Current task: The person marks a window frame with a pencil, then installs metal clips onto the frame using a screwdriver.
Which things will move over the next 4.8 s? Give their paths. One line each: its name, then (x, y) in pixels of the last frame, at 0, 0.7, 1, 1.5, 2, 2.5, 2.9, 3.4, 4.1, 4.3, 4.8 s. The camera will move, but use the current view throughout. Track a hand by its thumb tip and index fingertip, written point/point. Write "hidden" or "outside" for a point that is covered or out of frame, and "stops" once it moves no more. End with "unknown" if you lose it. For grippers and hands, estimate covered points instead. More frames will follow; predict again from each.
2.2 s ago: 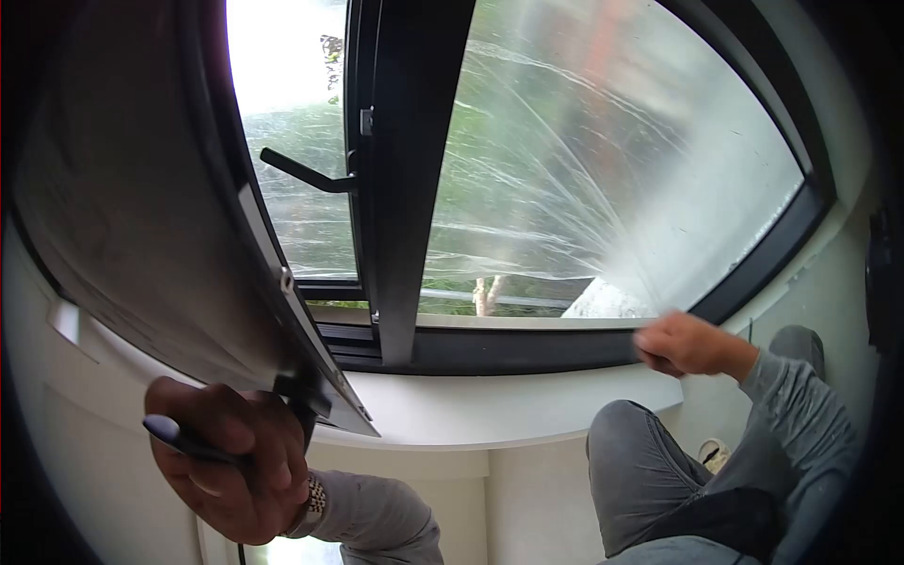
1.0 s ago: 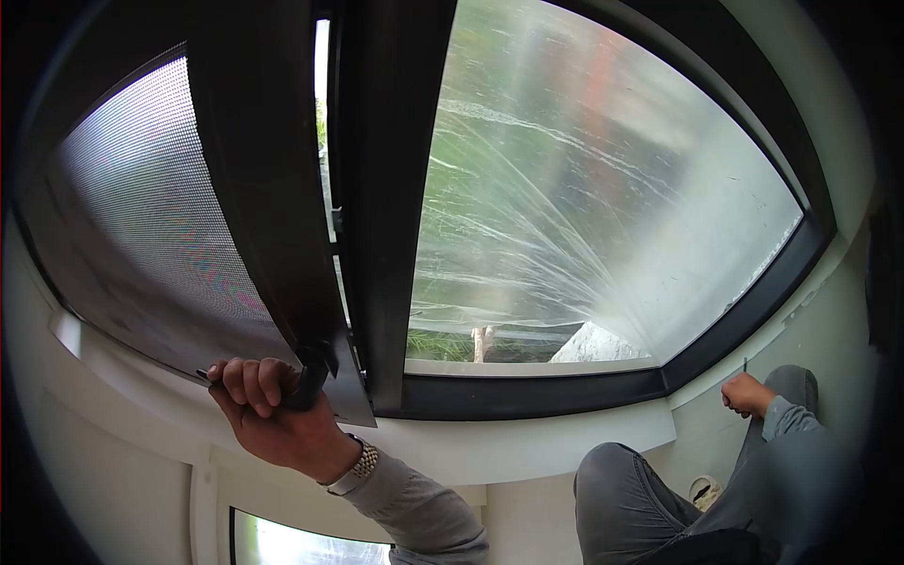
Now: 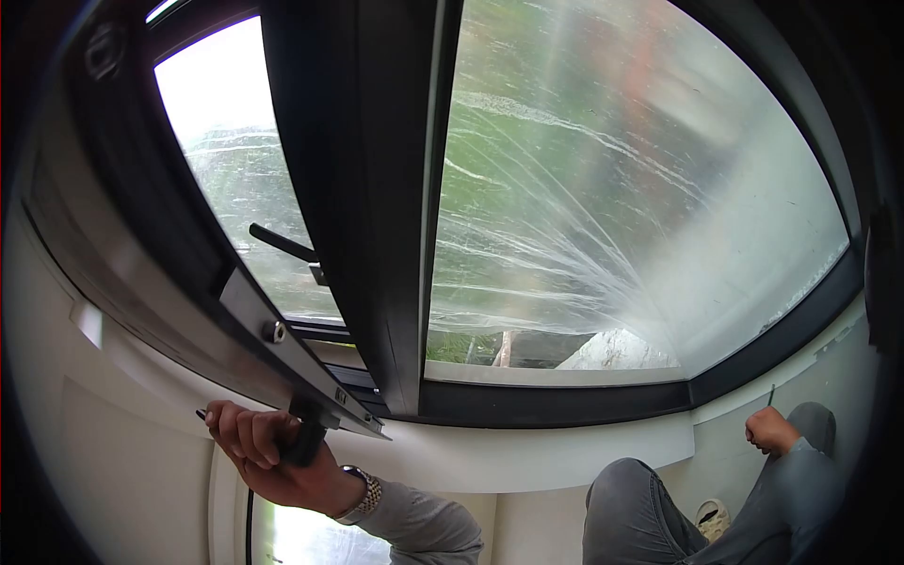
black-framed mesh window screen with handle: (113, 240) (173, 273) (179, 279) (163, 272) (131, 225) (126, 231) (133, 227) (146, 321) (161, 348) (179, 350) (194, 523)
left hand: (209, 423)/(211, 426) (221, 382)/(221, 394) (220, 383)/(234, 407) (219, 388)/(219, 395) (223, 383)/(228, 387) (218, 393)/(222, 397) (221, 384)/(226, 385) (262, 368)/(299, 377) (207, 356)/(245, 368) (228, 392)/(236, 383) outside/(202, 539)
right hand: (751, 426)/(749, 441) (754, 425)/(755, 440) (754, 424)/(755, 440) (754, 429)/(753, 444) (750, 433)/(748, 444) (749, 433)/(748, 445) (750, 432)/(747, 443) (766, 430)/(763, 443) (754, 466)/(750, 483) (762, 461)/(757, 478) (653, 559)/outside

